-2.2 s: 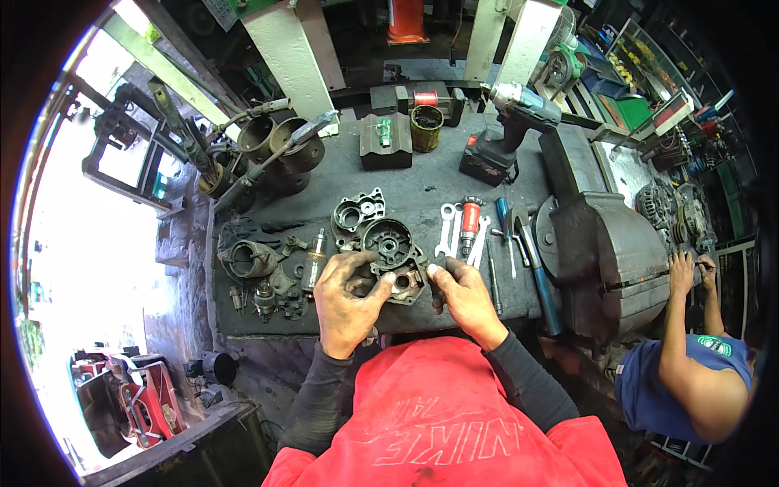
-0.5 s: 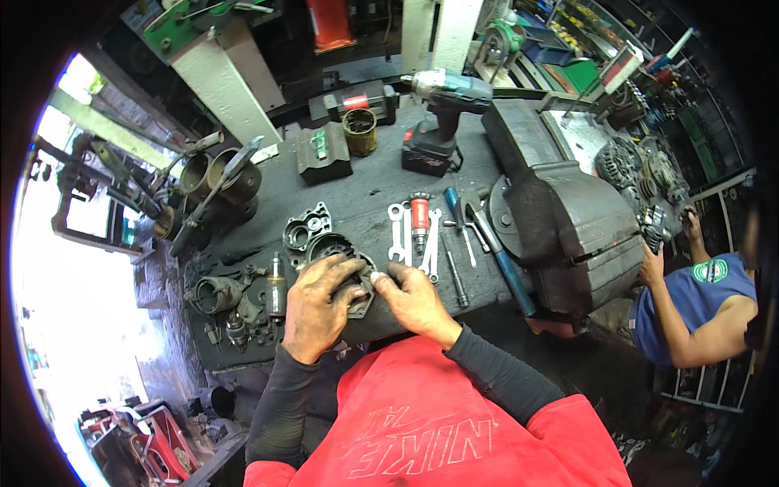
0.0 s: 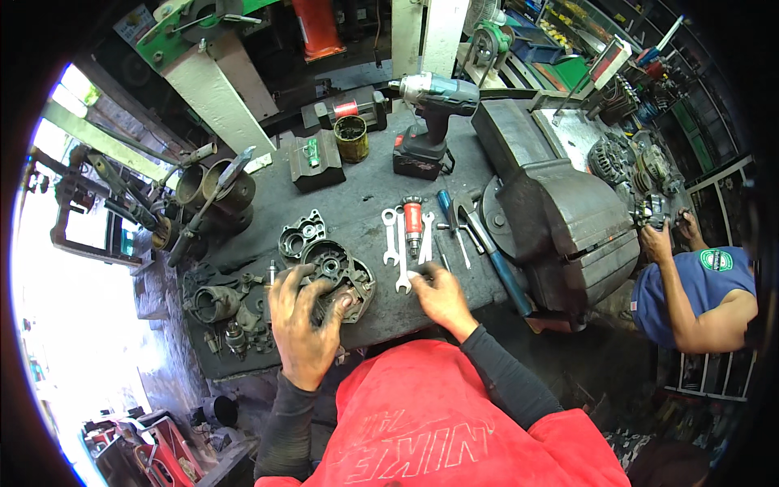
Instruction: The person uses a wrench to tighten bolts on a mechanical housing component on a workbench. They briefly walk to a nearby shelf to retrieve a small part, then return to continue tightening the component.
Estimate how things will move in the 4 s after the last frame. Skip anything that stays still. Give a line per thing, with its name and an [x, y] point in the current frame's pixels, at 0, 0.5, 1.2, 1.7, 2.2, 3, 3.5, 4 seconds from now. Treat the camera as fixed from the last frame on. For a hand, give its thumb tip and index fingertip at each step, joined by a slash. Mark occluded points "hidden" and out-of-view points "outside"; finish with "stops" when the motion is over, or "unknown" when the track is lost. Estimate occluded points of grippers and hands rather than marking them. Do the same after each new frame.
large combination wrench: [428, 241] [429, 246] [454, 289] [413, 306] [405, 330] [370, 223] [396, 269] [408, 329]
left hand: [349, 303]/[331, 284] [371, 307]/[353, 294] [371, 309]/[354, 297] [373, 309]/[358, 294] [377, 307]/[360, 292] [373, 313]/[359, 297] [378, 315]/[362, 295] [373, 308]/[359, 292]
right hand: [407, 277]/[413, 274] [428, 271]/[440, 264] [417, 280]/[411, 282] [382, 301]/[380, 285] [388, 312]/[382, 296] [363, 249]/[377, 248] [374, 278]/[378, 274] [391, 314]/[385, 304]

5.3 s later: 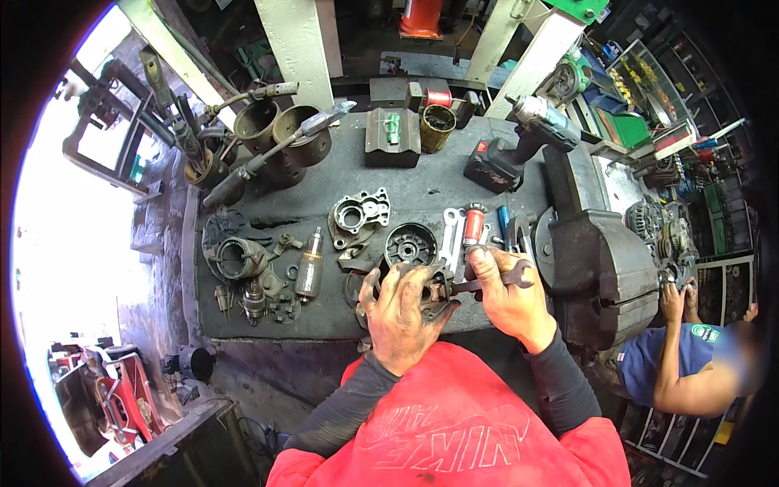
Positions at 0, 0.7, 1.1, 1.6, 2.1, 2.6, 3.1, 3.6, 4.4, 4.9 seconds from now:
large combination wrench: [489, 281] [499, 275] [495, 318] [505, 318] [497, 255] [506, 330] [504, 311] [502, 264] [506, 322] [507, 320]
left hand: [448, 304]/[430, 275] [444, 306]/[435, 293] [446, 299]/[439, 271] [452, 288]/[451, 262] [463, 291]/[452, 259] [450, 294]/[441, 260] [453, 293]/[442, 267] [456, 292]/[446, 263] [452, 300]/[435, 263] [455, 291]/[443, 265]
right hand: [469, 253]/[469, 268] [487, 243]/[485, 264] [474, 292]/[473, 293] [494, 289]/[486, 326] [480, 220]/[481, 267] [510, 307]/[487, 329] [495, 281]/[486, 323] [471, 234]/[480, 283] [510, 283]/[487, 320] [511, 299]/[488, 330]

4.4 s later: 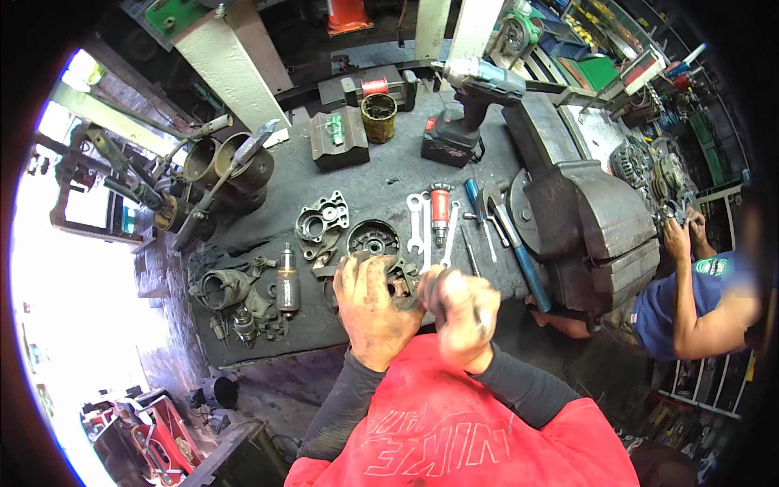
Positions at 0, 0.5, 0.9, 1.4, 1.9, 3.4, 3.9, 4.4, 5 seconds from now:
dark metal starter motor housing: [381, 256] [377, 247] [379, 253] [382, 257] [389, 267] [373, 272] [365, 251] [367, 249] [372, 256]
large combination wrench: [463, 310] [460, 308] [454, 306] [451, 283] [480, 278] [480, 279] [455, 294] [439, 272] [435, 260]
left hand: [421, 291]/[391, 257] [422, 281]/[401, 258] [422, 294]/[409, 267] [432, 287]/[410, 263] [416, 312]/[376, 250] [404, 310]/[366, 263] [421, 279]/[397, 253] [419, 284]/[409, 258] [423, 279]/[416, 265]
right hand: [454, 268]/[446, 309] [456, 286]/[447, 321] [455, 280]/[458, 324] [430, 249]/[458, 304] [470, 238]/[465, 289] [491, 234]/[489, 277] [448, 263]/[445, 304] [422, 237]/[430, 279] [405, 219]/[436, 272]

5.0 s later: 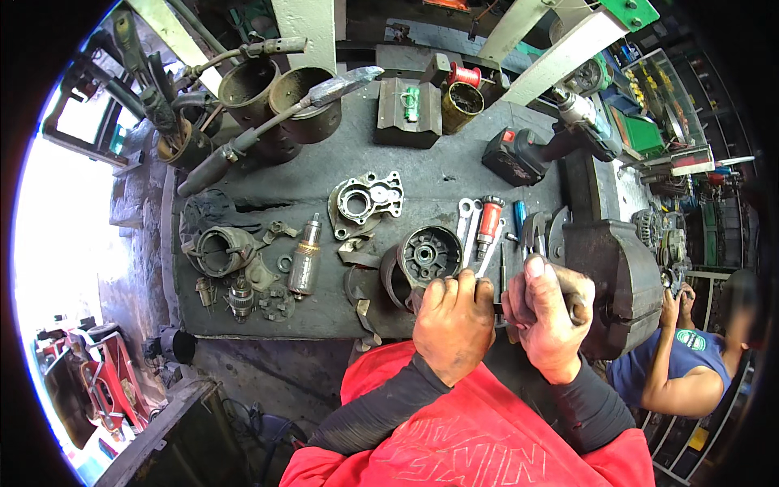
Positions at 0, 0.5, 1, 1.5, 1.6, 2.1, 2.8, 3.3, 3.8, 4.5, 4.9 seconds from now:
large combination wrench: [545, 304] [548, 294] [542, 332] [542, 341] [545, 339] [538, 298] [532, 299] [529, 352] [534, 360] [541, 361] [544, 354]
left hand: [482, 300]/[481, 285] [480, 292]/[478, 271] [479, 300]/[479, 280] [484, 309]/[481, 293] [486, 310]/[482, 293] [479, 293]/[477, 288] [473, 289]/[476, 259] [474, 301]/[477, 274] [485, 303]/[485, 275] [488, 313]/[486, 300] [495, 310]/[486, 302]
right hand: [530, 255]/[535, 313] [537, 262]/[521, 305] [530, 317]/[501, 314] [531, 315]/[520, 347] [530, 314]/[522, 349] [510, 283]/[505, 301] [514, 284]/[508, 291] [509, 335]/[505, 330] [528, 333]/[509, 358] [531, 343]/[517, 368] [521, 339]/[509, 359]

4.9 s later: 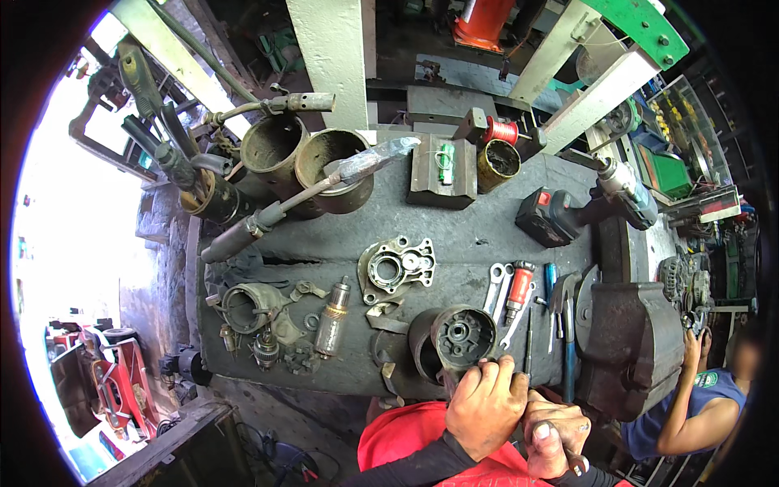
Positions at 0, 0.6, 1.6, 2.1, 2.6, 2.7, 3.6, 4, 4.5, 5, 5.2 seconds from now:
dark metal starter motor housing: [464, 340] [471, 348] [462, 363] [470, 370] [473, 365] [473, 364] [476, 351] [481, 342] stops
large combination wrench: [557, 442] [565, 424] [543, 397] [530, 409] [520, 401] [520, 402] [520, 402] [526, 412] [527, 424] [527, 432] [528, 432]
left hand: [518, 385]/[510, 376] [478, 387]/[483, 346] [450, 395]/[446, 340] [449, 410]/[470, 365] [465, 405]/[484, 360] [465, 400]/[485, 359] [463, 392]/[482, 360] [467, 384]/[487, 362] [473, 386]/[482, 373] [472, 391]/[482, 383] [472, 391]/[482, 383]
right hand: [538, 430]/[525, 442] [542, 413]/[557, 398] [560, 416]/[556, 399] [535, 418]/[533, 397] [506, 425]/[506, 406] [504, 427]/[505, 408] [501, 435]/[504, 412] [502, 421]/[508, 406] [497, 414]/[502, 423] [504, 415]/[506, 424] [504, 416]/[505, 424]

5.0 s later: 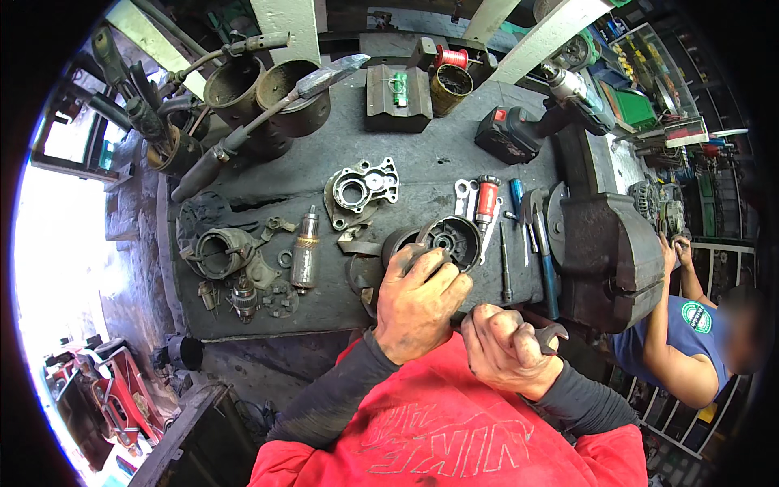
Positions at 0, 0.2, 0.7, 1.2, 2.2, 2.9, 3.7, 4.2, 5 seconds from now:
dark metal starter motor housing: [448, 247] [449, 247] [449, 246] [448, 247] [448, 247] [449, 243] [442, 249] [445, 225] [448, 231]
large combination wrench: [517, 332] [518, 332] [520, 334] [521, 332] [522, 319] [526, 308] [485, 363] [509, 353] [519, 345]
left hand: [453, 297]/[461, 285] [453, 297]/[461, 285] [453, 299]/[461, 287] [455, 308]/[462, 283] [452, 302]/[460, 283] [455, 286]/[460, 265] [443, 293]/[455, 260] [461, 268]/[460, 246] [477, 264]/[475, 250]
right hand: [491, 317]/[494, 326] [490, 318]/[493, 326] [492, 314]/[493, 327] [491, 319]/[491, 321] [485, 322]/[487, 318] [508, 328]/[495, 282] [466, 352]/[471, 340] [494, 336]/[491, 329] [516, 319]/[498, 337]

